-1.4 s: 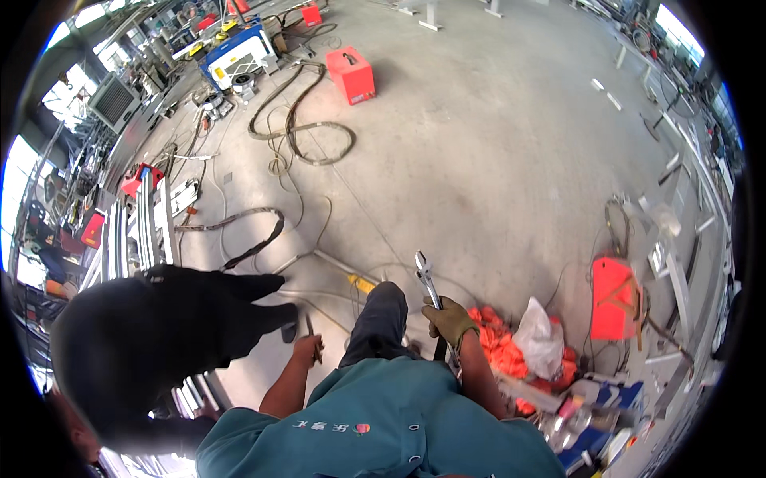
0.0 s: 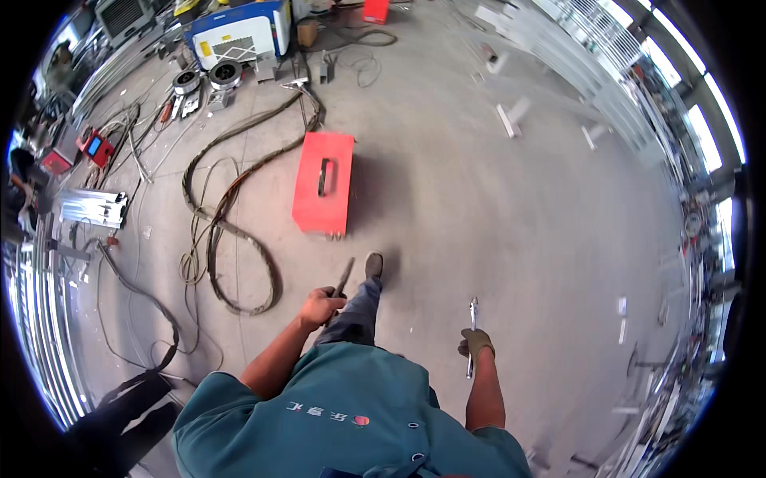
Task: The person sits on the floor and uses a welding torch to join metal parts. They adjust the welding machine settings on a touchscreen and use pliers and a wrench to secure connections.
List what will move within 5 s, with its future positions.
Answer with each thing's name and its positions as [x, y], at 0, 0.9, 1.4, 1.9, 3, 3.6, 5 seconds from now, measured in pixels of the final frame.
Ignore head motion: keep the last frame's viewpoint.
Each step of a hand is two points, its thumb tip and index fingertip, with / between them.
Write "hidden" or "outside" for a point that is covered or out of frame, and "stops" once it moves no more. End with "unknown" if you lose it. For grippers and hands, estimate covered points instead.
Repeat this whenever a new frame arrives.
dark steel pliers: [341, 284] [369, 75] [334, 53] [316, 71] [285, 40] [298, 30] [295, 31]
silver adjustable wrench: [473, 332] [470, 124] [368, 56] [337, 102] [330, 46] stops
silver welding torch with copper nozzle: [298, 85] [298, 85] [298, 85] [298, 85] [298, 26] [309, 28] [304, 35]
left hand: [342, 301]/[341, 299] [378, 78]/[377, 83] [344, 50]/[345, 55] [326, 67]/[325, 72] [298, 41]/[293, 41] [306, 36]/[301, 31] [296, 39]/[295, 34]
right hand: [460, 333]/[461, 336] [458, 111]/[462, 115] [362, 48]/[366, 50] [332, 90]/[330, 92] [302, 32]/[299, 40] [313, 27]/[306, 39] [305, 36]/[307, 44]

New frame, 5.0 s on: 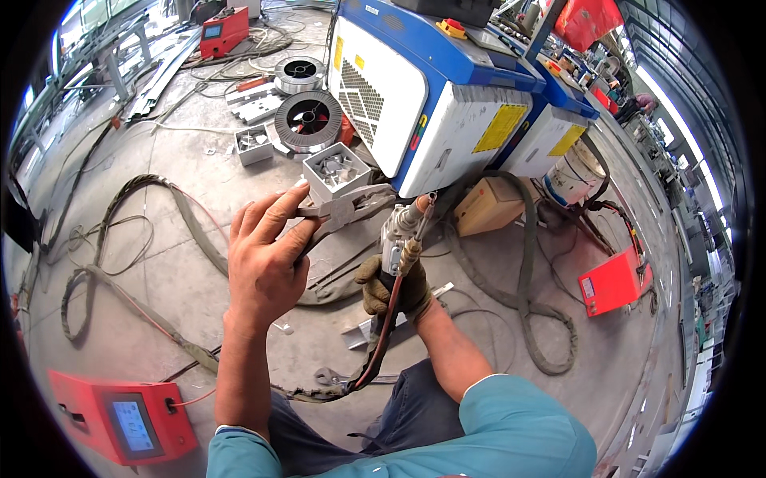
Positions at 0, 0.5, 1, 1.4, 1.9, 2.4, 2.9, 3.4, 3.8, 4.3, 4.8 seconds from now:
dark steel pliers: [337, 210] [334, 194] [375, 186] [363, 222] [239, 262] [225, 278] [219, 269] [212, 272] [211, 273] [251, 256] [293, 242]
silver welding torch with copper nozzle: [400, 239] [379, 246] [372, 254] [354, 280] [299, 285] [298, 294] [303, 288] [300, 286] [298, 287] [314, 282] [330, 288]
left hand: [290, 243]/[309, 220] [274, 181]/[307, 177] [292, 140]/[348, 151] [298, 161]/[317, 160] [185, 185]/[240, 159] [176, 211]/[215, 186] [158, 218]/[205, 189] [145, 226]/[201, 193] [142, 230]/[201, 197] [179, 215]/[230, 185] [226, 180]/[285, 161]
right hand: [405, 243]/[360, 279] [397, 245]/[345, 292] [375, 258]/[338, 305] [371, 271]/[324, 326] [327, 284]/[296, 332] [321, 290]/[304, 333] [324, 283]/[301, 327] [323, 286]/[295, 325] [318, 284]/[301, 325] [340, 277]/[302, 322] [347, 279]/[314, 337]

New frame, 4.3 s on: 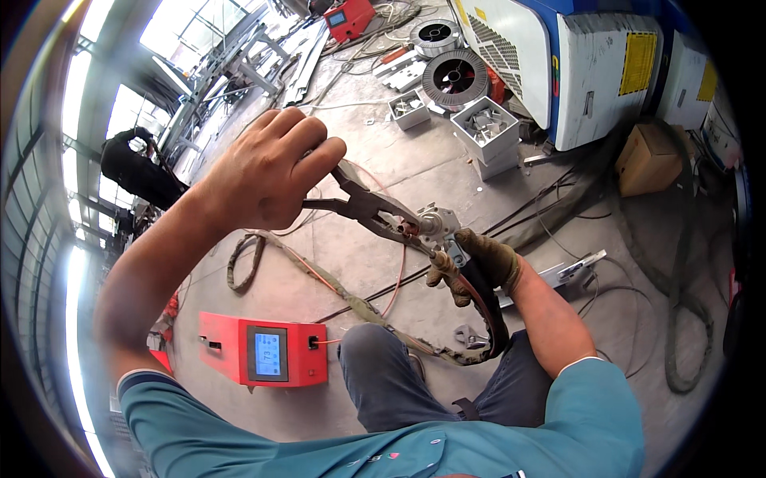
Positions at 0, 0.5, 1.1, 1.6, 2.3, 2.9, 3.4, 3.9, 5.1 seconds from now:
dark steel pliers: [361, 204] [394, 190] [418, 176] [416, 186] [388, 237] [337, 254] [345, 236] [347, 224] [367, 228]
silver welding torch with copper nozzle: [443, 233] [458, 240] [460, 235] [451, 240] [445, 279] [412, 264] [420, 257] stops
left hand: [302, 177]/[333, 149] [334, 146]/[372, 123] [364, 131]/[403, 102] [361, 132]/[416, 108] [339, 191]/[354, 188] [317, 205]/[339, 186] [322, 185]/[332, 173] [319, 182]/[349, 165] [340, 182]/[365, 163]
right hand: [465, 229]/[431, 272] [471, 231]/[440, 288] [478, 233]/[446, 287] [476, 234]/[444, 294] [451, 254]/[424, 296] [432, 255]/[422, 301] [441, 249]/[406, 278] [440, 254]/[409, 276] [447, 251]/[404, 267]

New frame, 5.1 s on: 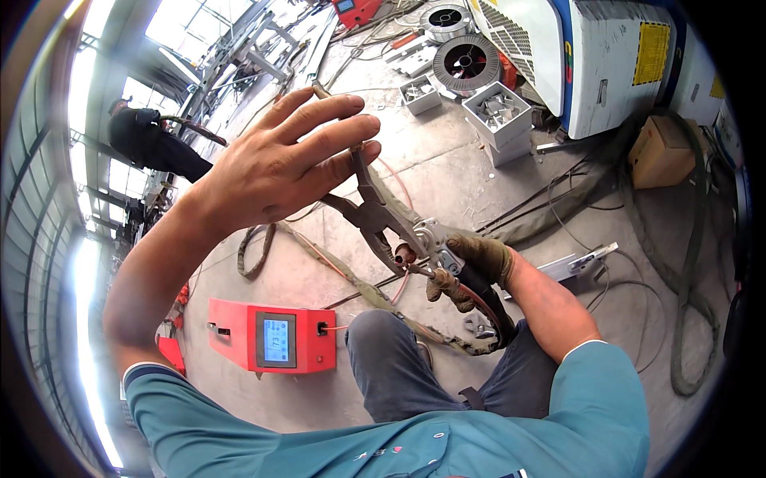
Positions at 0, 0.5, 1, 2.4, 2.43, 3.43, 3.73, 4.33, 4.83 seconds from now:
dark steel pliers: [371, 215] [380, 211] [379, 212] [418, 177] [414, 176] [428, 169] [429, 166] [437, 162] [414, 160]
silver welding torch with copper nozzle: [433, 245] [439, 247] [439, 242] [452, 201] [445, 200] [441, 234] [440, 231] [443, 226] [431, 219]
left hand: [344, 168]/[369, 148] [348, 166]/[370, 149] [350, 165]/[372, 150] [457, 209]/[445, 172] [452, 209]/[441, 173] [468, 230]/[460, 187] [465, 228]/[461, 188] [470, 227]/[468, 189] [460, 220]/[450, 180]
right hand: [455, 239]/[412, 255] [458, 237]/[417, 262] [454, 239]/[421, 271] [473, 204]/[463, 203] [475, 197]/[466, 188] [400, 231]/[393, 208] [400, 236]/[390, 209] [403, 229]/[396, 207] [396, 223]/[391, 189]

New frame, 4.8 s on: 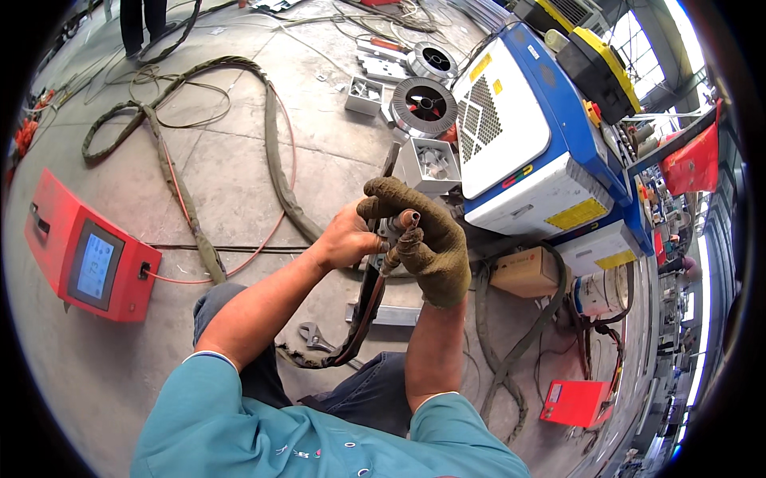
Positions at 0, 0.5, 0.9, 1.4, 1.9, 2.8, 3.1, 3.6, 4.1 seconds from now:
dark steel pliers: [389, 167] [383, 168] [385, 170] [369, 175] [349, 162] [350, 159] [341, 160] [281, 249] [287, 286]
silver welding torch with copper nozzle: [389, 237] [385, 232] [386, 232] [384, 217] [369, 198] [371, 197] [356, 198] [402, 260] [432, 235]
left hand: [400, 248]/[407, 206] [394, 239]/[401, 205] [402, 235]/[403, 211] [386, 224]/[382, 195] [363, 207]/[367, 180] [367, 209]/[365, 179] [362, 211]/[360, 178] [286, 268]/[275, 260] [335, 296]/[337, 278]
right hand: [390, 231]/[385, 189] [374, 242]/[390, 188] [380, 238]/[388, 196] [384, 220]/[411, 182] [370, 217]/[387, 192] [379, 220]/[388, 199] [338, 246]/[338, 236] [408, 287]/[382, 276] [420, 269]/[427, 256]

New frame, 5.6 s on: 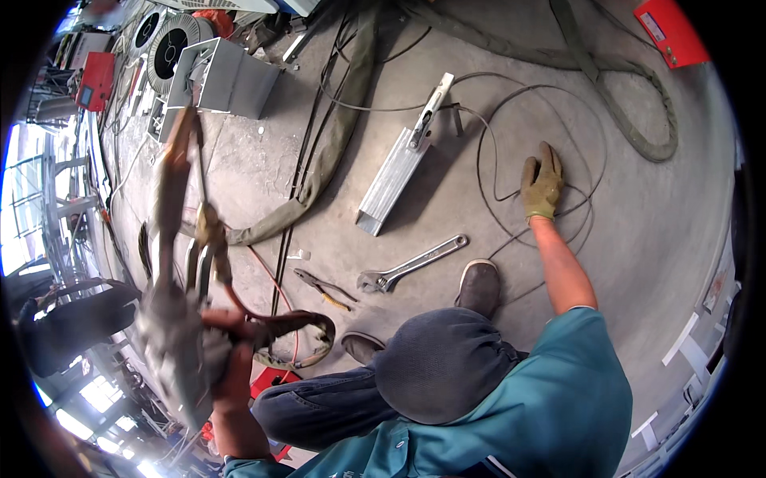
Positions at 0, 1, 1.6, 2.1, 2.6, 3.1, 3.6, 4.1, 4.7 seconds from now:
silver welding torch with copper nozzle: [180, 335] [347, 250] [360, 254] stops
left hand: [250, 345]/[224, 312] [360, 282]/[348, 256] [373, 278]/[361, 254] stops
right hand: [536, 157]/[548, 145] [342, 334]/[337, 338] [350, 332]/[345, 335] [351, 332]/[346, 334] [352, 332]/[348, 333] [351, 332]/[349, 333] [352, 332]/[348, 330] stops

